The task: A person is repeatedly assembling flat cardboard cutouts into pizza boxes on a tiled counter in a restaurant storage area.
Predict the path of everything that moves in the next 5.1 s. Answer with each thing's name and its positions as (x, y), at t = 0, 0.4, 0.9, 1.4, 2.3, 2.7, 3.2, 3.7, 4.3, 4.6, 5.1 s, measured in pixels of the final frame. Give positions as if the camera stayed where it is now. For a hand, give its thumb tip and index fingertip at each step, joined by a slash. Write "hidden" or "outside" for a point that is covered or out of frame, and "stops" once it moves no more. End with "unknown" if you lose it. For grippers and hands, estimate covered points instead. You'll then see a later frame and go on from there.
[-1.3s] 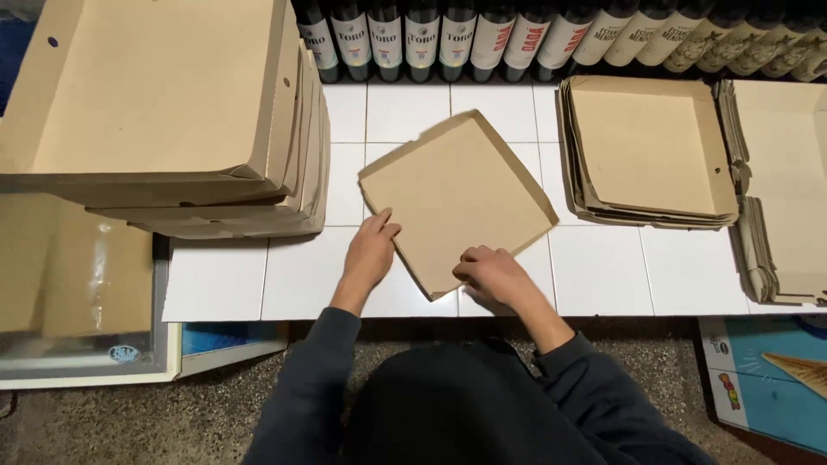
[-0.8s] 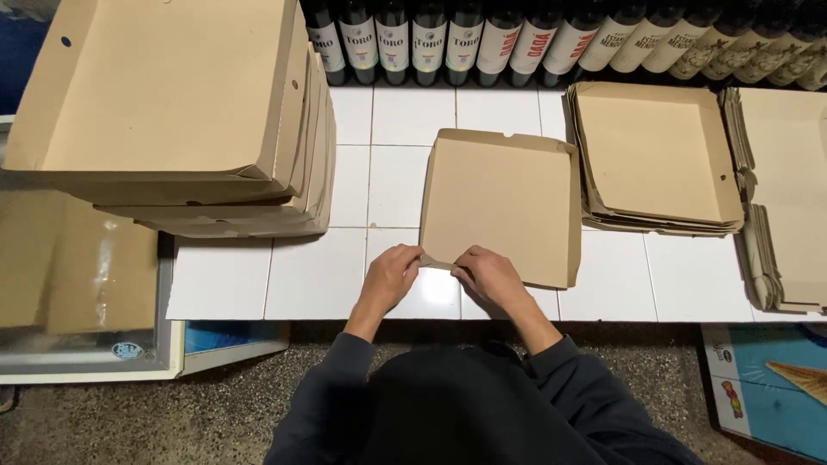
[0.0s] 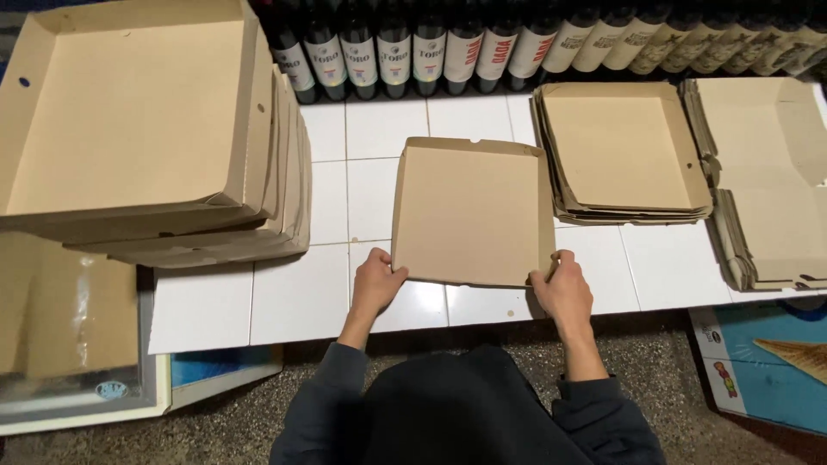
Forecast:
brown cardboard pizza box lid: (472, 213) (459, 216) (458, 229) (483, 274) (236, 110) (74, 35) (138, 73) (154, 87) (131, 92) (93, 99) (81, 104)
left hand: (404, 272)/(389, 265) (382, 272)/(382, 262) (352, 266)/(365, 241) (340, 333)/(349, 249) (72, 256)/(9, 219) outside outside (3, 101)/(20, 98) outside outside outside
right hand: (535, 274)/(559, 257) (535, 279)/(538, 258) (565, 274)/(572, 232) (575, 272)/(577, 233) (410, 166)/(403, 110) (262, 43)/(271, 22) (268, 68)/(285, 52) (280, 79)/(288, 69) (285, 111)/(299, 84) (272, 149)/(282, 117) (255, 196)/(259, 142)

